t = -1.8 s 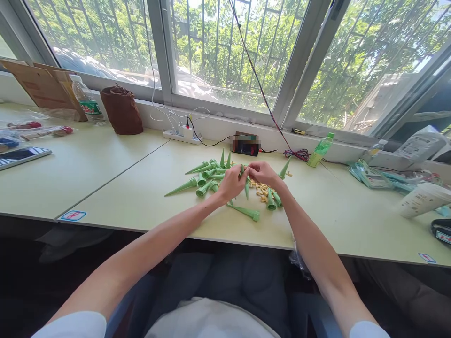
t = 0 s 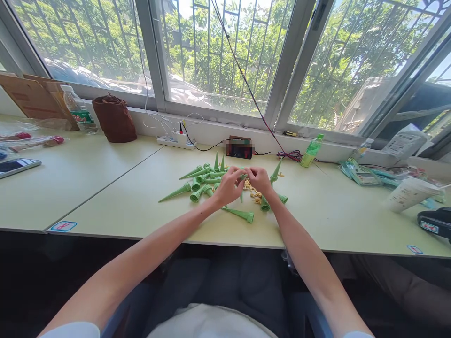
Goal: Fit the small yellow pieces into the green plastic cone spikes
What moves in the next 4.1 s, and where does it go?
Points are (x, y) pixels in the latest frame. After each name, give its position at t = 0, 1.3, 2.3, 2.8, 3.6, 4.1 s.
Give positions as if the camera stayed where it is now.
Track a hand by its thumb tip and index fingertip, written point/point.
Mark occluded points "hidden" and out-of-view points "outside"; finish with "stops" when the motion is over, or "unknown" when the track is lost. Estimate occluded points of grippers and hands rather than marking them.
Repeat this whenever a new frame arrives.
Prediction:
left hand: (244, 181)/(249, 176) (243, 179)/(242, 171) (243, 168)/(244, 190) (239, 166)/(243, 189) (250, 177)/(245, 187) (249, 184)/(243, 186)

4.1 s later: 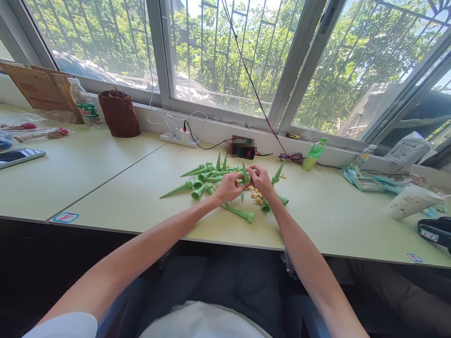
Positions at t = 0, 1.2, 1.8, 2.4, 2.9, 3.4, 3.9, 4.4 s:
left hand: (251, 184)/(245, 185) (247, 171)/(244, 190) (252, 178)/(246, 186) (250, 182)/(245, 182) (248, 183)/(245, 181) (247, 180)/(245, 177) (250, 176)/(242, 185) (243, 164)/(247, 186)

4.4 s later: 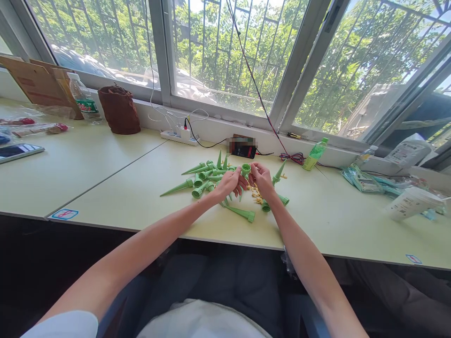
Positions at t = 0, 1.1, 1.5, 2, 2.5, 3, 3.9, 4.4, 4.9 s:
left hand: (244, 163)/(247, 185) (248, 166)/(251, 186) (248, 166)/(252, 186) (246, 164)/(250, 186) (248, 165)/(252, 186) (248, 166)/(251, 184) (250, 168)/(251, 184) (252, 170)/(250, 183) (255, 173)/(248, 183)

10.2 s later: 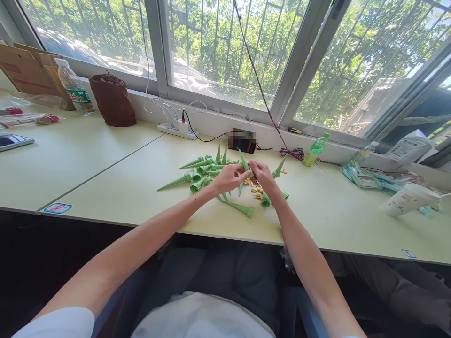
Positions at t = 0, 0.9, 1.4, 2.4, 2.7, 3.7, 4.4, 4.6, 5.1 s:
green plastic cone spike: (245, 164) (246, 165) (246, 164) (247, 165) (247, 167) (250, 164) (248, 168) (249, 172) (248, 173)
left hand: (253, 171)/(245, 179) (253, 173)/(245, 179) (254, 173)/(245, 179) (251, 176)/(247, 178) (249, 175)/(246, 177) (250, 167)/(243, 169) (250, 164)/(243, 170) (252, 167)/(244, 168) (249, 174)/(245, 167)

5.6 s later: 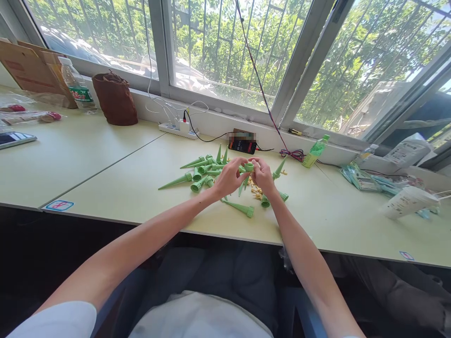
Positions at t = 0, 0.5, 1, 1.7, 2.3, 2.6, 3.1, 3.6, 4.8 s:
left hand: (250, 173)/(248, 166) (247, 160)/(245, 169) (249, 163)/(245, 169) (251, 178)/(246, 170) (249, 172)/(248, 168) (248, 172)/(246, 173) (247, 176)/(254, 173) (251, 172)/(247, 167) (246, 160)/(250, 183)

